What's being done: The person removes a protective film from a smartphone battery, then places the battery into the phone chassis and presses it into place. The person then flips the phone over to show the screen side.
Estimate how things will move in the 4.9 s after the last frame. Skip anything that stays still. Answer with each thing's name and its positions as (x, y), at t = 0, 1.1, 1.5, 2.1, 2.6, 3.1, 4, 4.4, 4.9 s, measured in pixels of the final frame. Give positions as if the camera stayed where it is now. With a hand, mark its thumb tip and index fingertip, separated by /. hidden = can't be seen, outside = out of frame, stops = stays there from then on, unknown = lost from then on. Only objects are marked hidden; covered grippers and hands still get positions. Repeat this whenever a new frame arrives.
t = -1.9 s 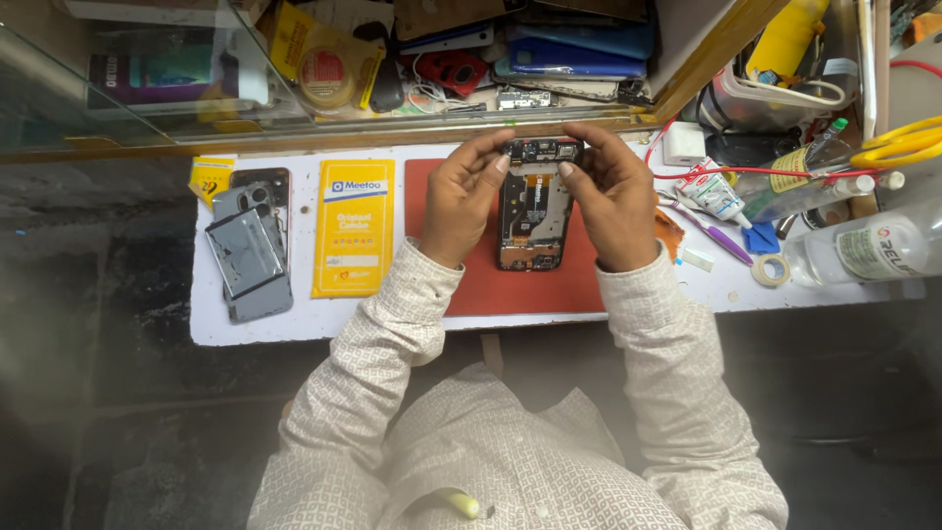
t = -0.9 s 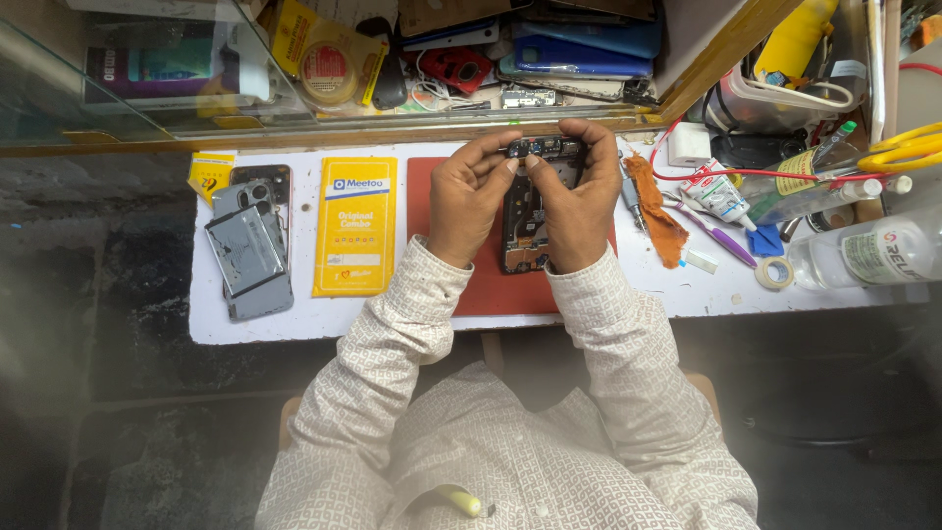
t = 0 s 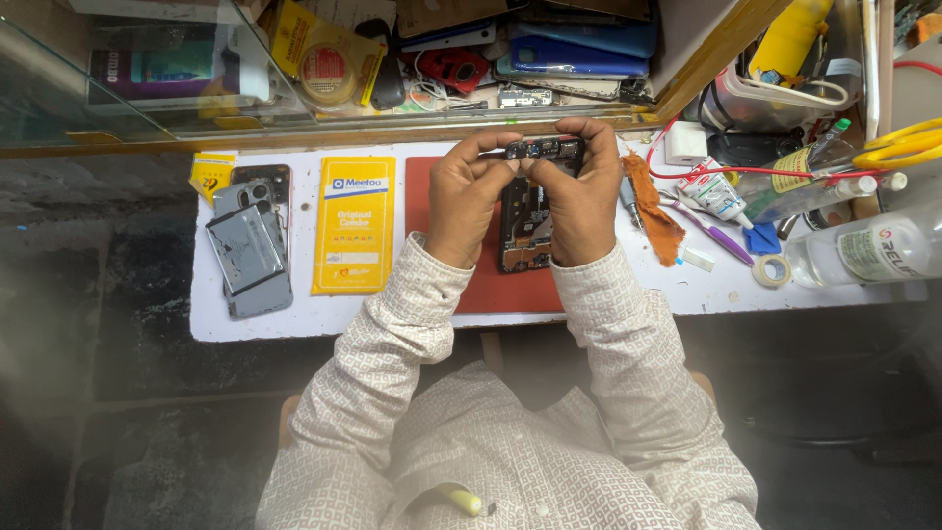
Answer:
opened smartphone chassis: (536, 205) (529, 209) (532, 210) (528, 210) (530, 209) (534, 215) (537, 222) (545, 228) (552, 229)
left hand: (512, 164)/(518, 137) (502, 163)/(506, 144) (505, 170)/(509, 147) (506, 172)/(505, 142) (512, 171)/(510, 145) (502, 191)/(518, 156) (515, 190)/(513, 178) (528, 197)/(524, 188) (535, 201)/(533, 182)
right hand: (530, 164)/(563, 126) (514, 168)/(552, 126) (522, 169)/(555, 129) (517, 170)/(555, 132) (518, 168)/(556, 134) (524, 175)/(564, 145) (538, 203)/(571, 152) (548, 209)/(579, 161) (551, 224)/(560, 197)

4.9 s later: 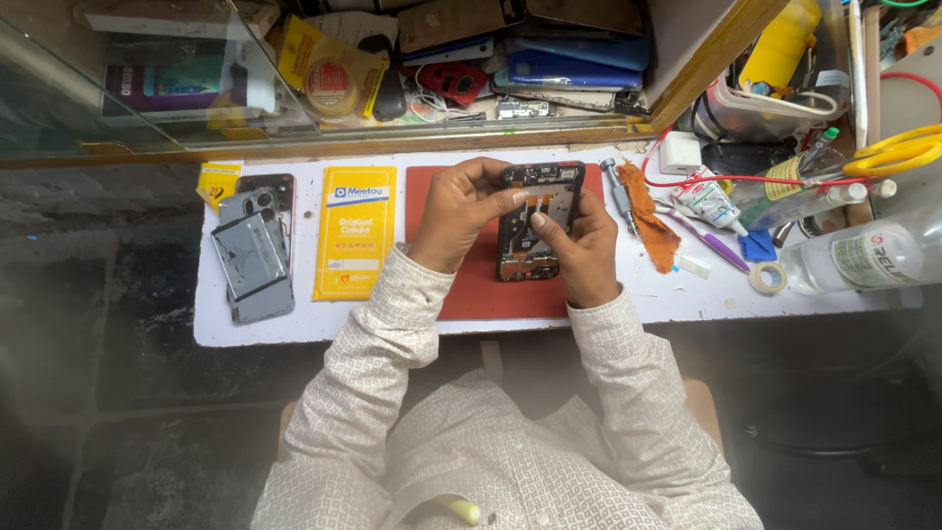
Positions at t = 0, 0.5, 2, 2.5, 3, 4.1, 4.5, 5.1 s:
opened smartphone chassis: (537, 221) (541, 223) (546, 227) (552, 229) (544, 230) (536, 241) (532, 253) (529, 260)
left hand: (519, 193)/(518, 175) (521, 191)/(518, 181) (526, 198)/(526, 186) (537, 199)/(532, 190) (525, 191)/(523, 171) (522, 194)/(520, 173) (523, 195)/(523, 185) (517, 198)/(518, 192)
right hand: (536, 216)/(545, 190) (543, 220)/(547, 196) (548, 226)/(553, 203) (552, 228)/(556, 204) (545, 220)/(547, 198) (537, 230)/(534, 206) (526, 242)/(524, 219) (520, 254)/(515, 222)

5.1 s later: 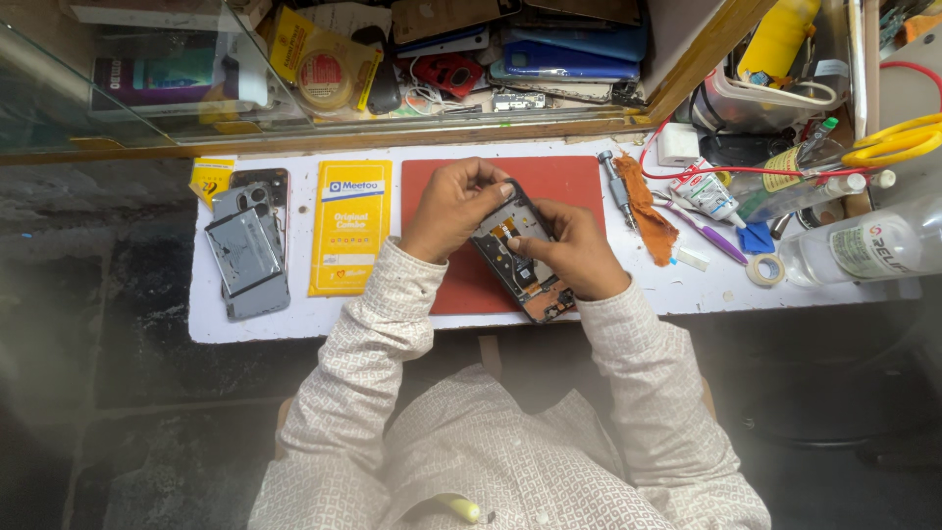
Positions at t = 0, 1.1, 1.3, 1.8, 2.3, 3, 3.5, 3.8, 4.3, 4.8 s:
opened smartphone chassis: (521, 252) (541, 191) (546, 205) (538, 212) (530, 221) (529, 224) (525, 225) (520, 225) (519, 252) (496, 240)
left hand: (509, 189)/(509, 184) (483, 234)/(473, 219) (506, 263)/(488, 234) (530, 258)/(515, 229) (538, 229)/(524, 207) (546, 210)/(543, 201) (540, 204)/(541, 198) (529, 196)/(533, 197) (464, 243)/(461, 228) (444, 240)/(432, 223)
right hand: (512, 246)/(507, 214) (543, 221)/(562, 185) (542, 228)/(565, 188) (572, 210)/(556, 187) (574, 212)/(549, 192) (574, 215)/(552, 191) (567, 214)/(545, 191) (557, 219)/(539, 194) (530, 237)/(507, 219) (503, 224)/(492, 209)

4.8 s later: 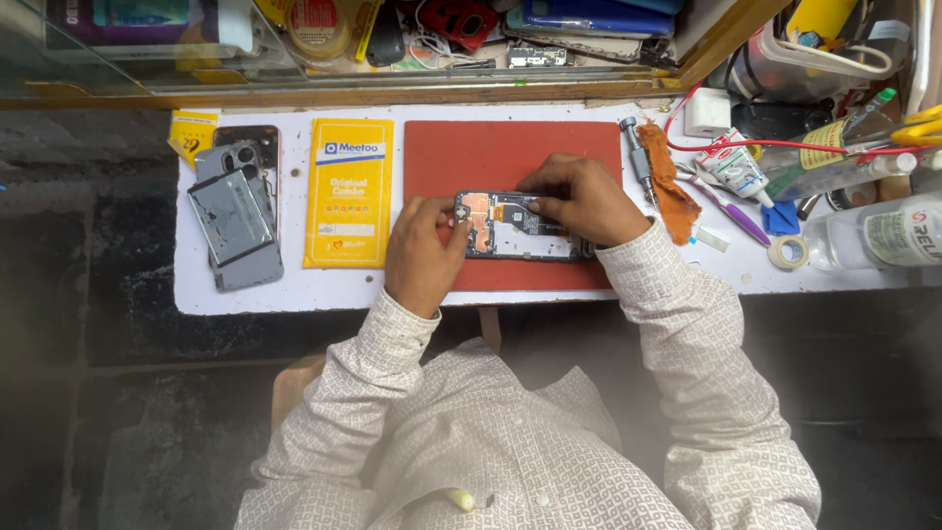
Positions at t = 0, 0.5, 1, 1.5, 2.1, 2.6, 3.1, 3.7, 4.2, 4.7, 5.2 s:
left hand: (467, 225)/(454, 204) (460, 225)/(465, 199) (472, 231)/(475, 200) (468, 234)/(479, 197) (465, 238)/(477, 197) (462, 240)/(476, 199) (461, 241)/(475, 200) (456, 243)/(475, 199) (454, 248)/(475, 203) stops
right hand: (534, 208)/(522, 189) (552, 230)/(558, 187) (511, 273)/(527, 217) (493, 262)/(504, 202) (486, 260)/(499, 210) (491, 258)/(502, 215) (491, 255)/(503, 217) (509, 244)/(511, 222) (513, 247)/(505, 224) (514, 254)/(496, 231) (507, 241)/(489, 217)

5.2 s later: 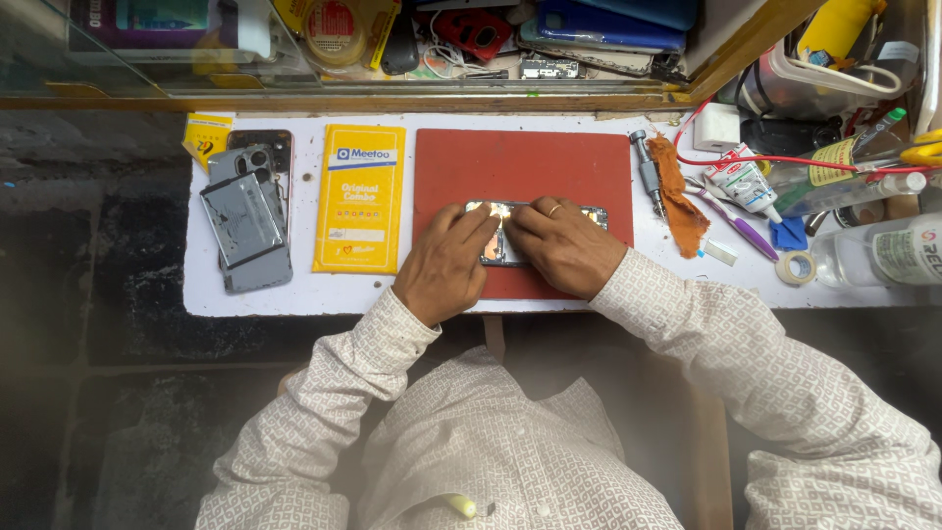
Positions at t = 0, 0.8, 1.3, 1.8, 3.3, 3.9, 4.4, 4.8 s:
opened smartphone chassis: (534, 236) (535, 242) (545, 239) (547, 239) (536, 252) (539, 254) (540, 261) (539, 262)
left hand: (472, 258)/(494, 214) (486, 268)/(501, 233) (512, 264)/(526, 223) (513, 266)/(524, 224) (483, 269)/(503, 237) (485, 270)/(506, 238) (486, 281)/(507, 246) (485, 283)/(510, 245)
right hand: (528, 250)/(510, 226) (523, 279)/(515, 245) (553, 275)/(543, 254) (569, 282)/(555, 243) (532, 271)/(522, 248) (531, 271)/(519, 248) (537, 278)/(519, 250) (537, 282)/(520, 257)

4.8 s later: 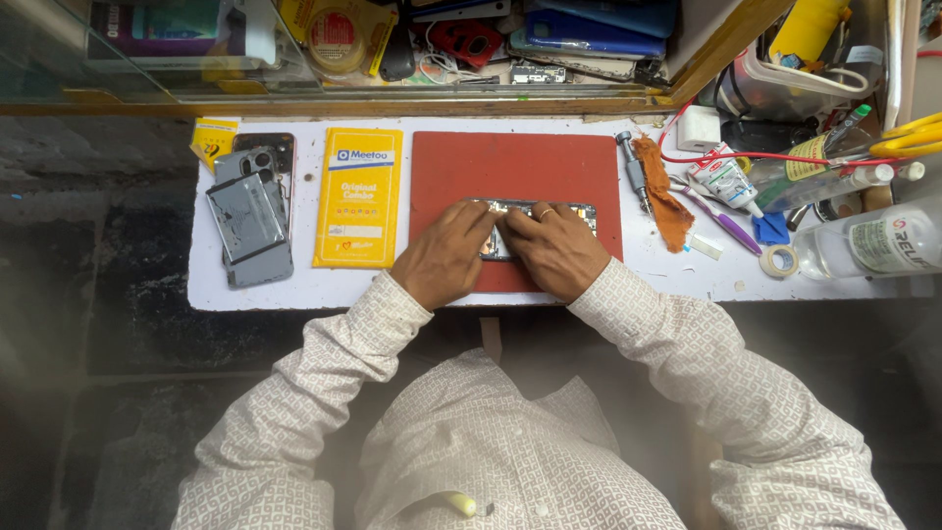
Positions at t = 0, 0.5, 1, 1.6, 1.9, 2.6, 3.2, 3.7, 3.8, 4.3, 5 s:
gray smartphone battery: (246, 218) (246, 218) (246, 218) (246, 218) (246, 218) (246, 218) (246, 218) (259, 211) (253, 208) (262, 204) (457, 186)
left hand: (472, 248)/(495, 210) (489, 260)/(490, 218) (466, 255)/(488, 211) (517, 240)/(531, 211) (511, 240)/(523, 209) (494, 248)/(504, 211) (300, 230)/(204, 189) (288, 226)/(193, 198) (283, 228)/(188, 193) (267, 219)/(204, 197) (422, 204)/(427, 182)
right hand: (522, 249)/(507, 227) (521, 246)/(509, 225) (517, 244)/(504, 221) (560, 262)/(548, 243) (623, 240)/(609, 213) (597, 250)/(574, 217) (604, 255)/(615, 220) (580, 258)/(589, 226) (580, 255)/(589, 226) (580, 257)/(585, 231) (498, 246)/(500, 195)

